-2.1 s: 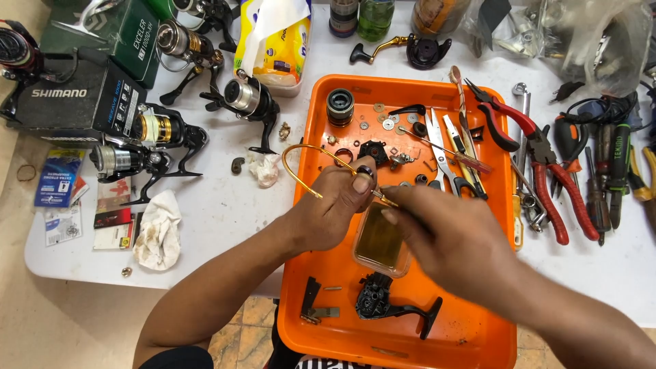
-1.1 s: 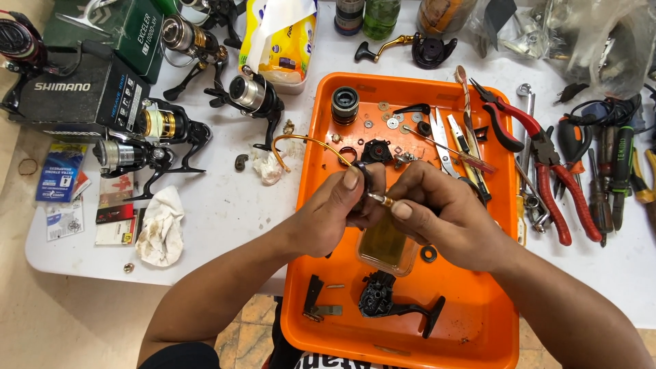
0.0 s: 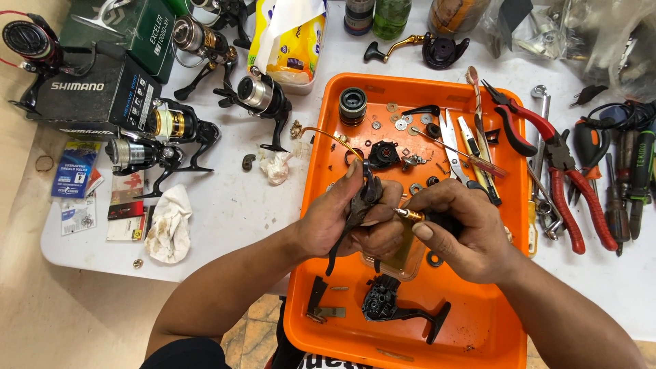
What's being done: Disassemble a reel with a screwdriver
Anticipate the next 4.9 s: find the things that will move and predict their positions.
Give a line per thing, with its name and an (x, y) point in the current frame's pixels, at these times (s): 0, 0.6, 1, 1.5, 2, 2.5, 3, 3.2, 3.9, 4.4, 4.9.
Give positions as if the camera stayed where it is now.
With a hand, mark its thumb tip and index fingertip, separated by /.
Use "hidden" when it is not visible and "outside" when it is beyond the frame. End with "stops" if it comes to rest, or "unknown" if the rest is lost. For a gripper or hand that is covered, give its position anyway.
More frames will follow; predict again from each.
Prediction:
black screwdriver with gold collar: (428, 218) (428, 215) (427, 211) (426, 211) (425, 209) (425, 208) (423, 207) (421, 210) (416, 203) (416, 201) (426, 204)
gold bail wire with black arm: (339, 140) (344, 143) (347, 145) (349, 143) (347, 142) (348, 145) (346, 145) (346, 146) (344, 143) (354, 143) (364, 147)
black pliers: (352, 218) (358, 216) (363, 214) (361, 213) (360, 211) (366, 210) (368, 206) (368, 206) (368, 203) (365, 204) (367, 209)
left hand: (350, 155)/(370, 224) (359, 158)/(376, 222) (364, 157)/(380, 217) (363, 152)/(375, 216) (360, 149)/(377, 211) (367, 156)/(386, 210) (372, 155)/(385, 206) (374, 153)/(382, 204) (372, 153)/(386, 204) (380, 152)/(375, 209) (394, 165)/(372, 215)
right hand: (419, 224)/(408, 206) (416, 219)/(408, 201) (415, 216)/(410, 197) (418, 213)/(413, 195) (415, 212)/(410, 192) (412, 210)/(411, 191) (409, 208)/(409, 195) (410, 209)/(410, 196) (411, 202)/(410, 194) (412, 204)/(411, 196) (422, 216)/(411, 201)

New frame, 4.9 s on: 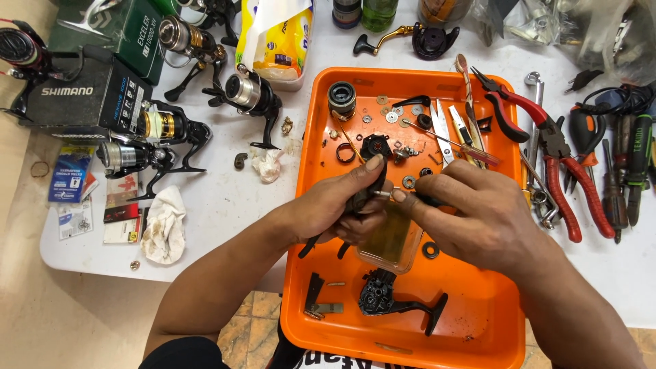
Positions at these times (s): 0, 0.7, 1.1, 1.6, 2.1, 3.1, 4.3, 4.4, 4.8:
black screwdriver with gold collar: (412, 198) (406, 195) (412, 195) (415, 205) (411, 191) (412, 203) (400, 206) (417, 209) (448, 187)
gold bail wire with black arm: (348, 141) (343, 139) (347, 144) (348, 143) (336, 140) (338, 145) (335, 163) (334, 160) (277, 121)
black pliers: (354, 205) (353, 201) (357, 202) (357, 204) (358, 198) (360, 201) hidden hidden (317, 166)
left hand: (378, 159)/(359, 210) (366, 154)/(364, 210) (375, 155)/(367, 206) (375, 157)/(364, 213) (368, 153)/(370, 197) (370, 159)/(371, 203) (379, 187)/(357, 218) (379, 186)/(357, 219) (308, 122)/(329, 169)
right hand: (408, 209)/(398, 195) (396, 204)/(402, 194) (405, 200)/(409, 203) (402, 212)/(403, 197) (398, 196)/(400, 192) (401, 206)/(409, 193) (397, 212)/(402, 206) (395, 215)/(399, 203) (433, 194)/(435, 168)

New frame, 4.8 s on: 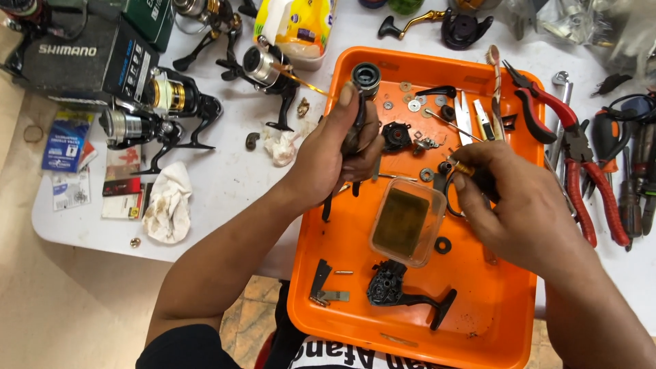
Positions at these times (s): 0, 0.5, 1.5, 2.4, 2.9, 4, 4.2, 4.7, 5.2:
black screwdriver with gold collar: (476, 176) hidden hidden hidden hidden hidden hidden (343, 270) hidden
gold bail wire with black arm: (313, 87) (289, 94) hidden (315, 92) (317, 82) (312, 100) (312, 101) (317, 101) (328, 107)
black pliers: (351, 141) (326, 146) (322, 149) (339, 139) (342, 140) (326, 122) (326, 122) (332, 122) (336, 122)
left hand: (349, 91)/(361, 146) (320, 97)/(341, 141) (312, 113)/(336, 142) (340, 91)/(347, 138) (357, 94)/(348, 134) (360, 121)/(338, 142) (363, 124)/(333, 144) (366, 126)/(339, 148) (369, 128)/(338, 149)
right hand: (460, 182)/(463, 156) (381, 229)/(376, 218) (332, 268)/(361, 265) (450, 215)/(437, 196) (476, 229)/(476, 209) (345, 275)/(348, 290) (347, 280)/(347, 292) (338, 275)/(349, 281) (330, 281)/(333, 285)

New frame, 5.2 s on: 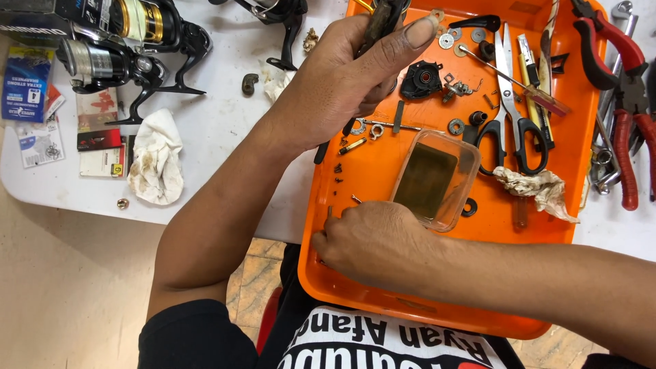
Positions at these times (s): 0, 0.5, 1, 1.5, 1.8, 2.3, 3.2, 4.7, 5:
black screwdriver with gold collar: hidden hidden hidden hidden hidden hidden (477, 167) (485, 147) (485, 148)
gold bail wire with black arm: (365, 6) (375, 13) (372, 13) (357, 10) (352, 8) (361, 12) (394, 15) (381, 47) (382, 54)
black pliers: (374, 31) (376, 37) (374, 36) (370, 41) (371, 42) (379, 45) (407, 88) (404, 117) (407, 119)
flat black strip: (333, 240) (337, 234) (342, 227) stops
left hand: (427, 36)/(372, 76) (431, 39)/(380, 80) (428, 41)/(375, 74) (425, 41)/(365, 91) (422, 43)/(366, 89) (431, 50)/(368, 101) (467, 113)/(406, 128) (458, 126)/(435, 137) (456, 128)/(433, 144)
right hand: (343, 241)/(345, 245) (351, 243)/(358, 247) (350, 259)/(346, 263) (344, 266)/(346, 272) (361, 257)/(366, 258) (383, 217)/(391, 226) (443, 155)/(455, 150) (472, 157)/(465, 142) (455, 161)/(464, 137)

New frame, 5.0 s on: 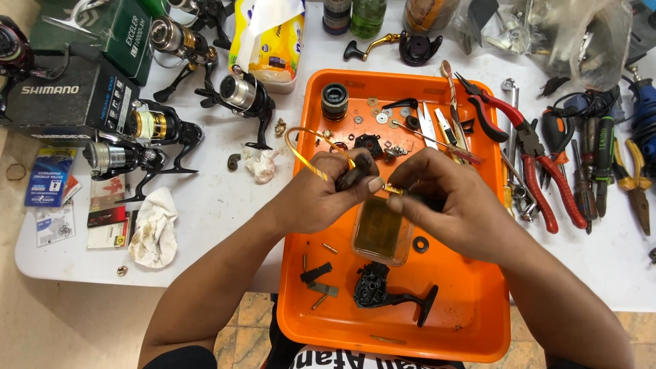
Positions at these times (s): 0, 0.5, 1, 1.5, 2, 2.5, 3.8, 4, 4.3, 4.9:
black screwdriver with gold collar: (410, 195) (402, 189) (402, 187) (404, 189) (391, 186) (401, 191) (387, 202) (406, 189) (377, 198) (396, 200)
gold bail wire with black arm: (325, 139) (315, 124) (320, 123) (323, 129) (320, 134) (318, 138) (312, 142) (318, 145) (309, 142) (317, 150)
left hand: (381, 183)/(371, 195) (338, 142)/(352, 188) (344, 141)/(356, 185) (354, 147)/(363, 187) (354, 155)/(356, 189) (353, 159)/(357, 189) (348, 162)/(353, 186) (357, 170)/(355, 198) (345, 163)/(354, 187) (359, 176)/(357, 195)
right hand: (391, 206)/(396, 188) (394, 197)/(383, 171) (392, 199)/(384, 167) (393, 200)/(385, 170) (388, 203)/(379, 178) (383, 198)/(381, 185) (373, 199)/(371, 193) (384, 196)/(390, 192) (371, 200)/(371, 192) (384, 197)/(387, 222)

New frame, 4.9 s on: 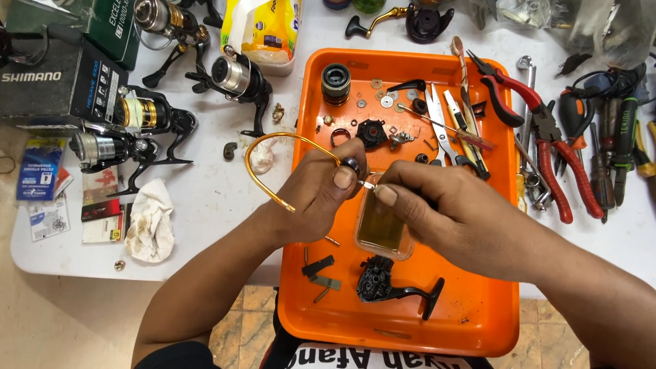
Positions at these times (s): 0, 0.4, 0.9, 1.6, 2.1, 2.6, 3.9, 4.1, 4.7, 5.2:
black screwdriver with gold collar: (395, 195) (396, 196) (391, 199) (379, 193) (365, 185) (363, 183) (397, 210) (393, 209) (395, 204) (385, 207)
left hand: (351, 172)/(352, 190) (353, 165)/(352, 191) (353, 164)/(350, 194) (351, 164)/(351, 194) (350, 166)/(352, 186) (344, 166)/(347, 192) (331, 176)/(354, 195) (336, 186)/(353, 195) (344, 178)/(357, 188) (334, 175)/(347, 187)
right hand: (381, 192)/(385, 217) (375, 195)/(381, 209) (374, 198)/(366, 194) (371, 194)/(381, 193) (380, 187)/(386, 186) (377, 181)/(373, 163) (386, 218)/(360, 209) (381, 217)/(361, 214) (376, 211)/(357, 196) (369, 217)/(355, 201)

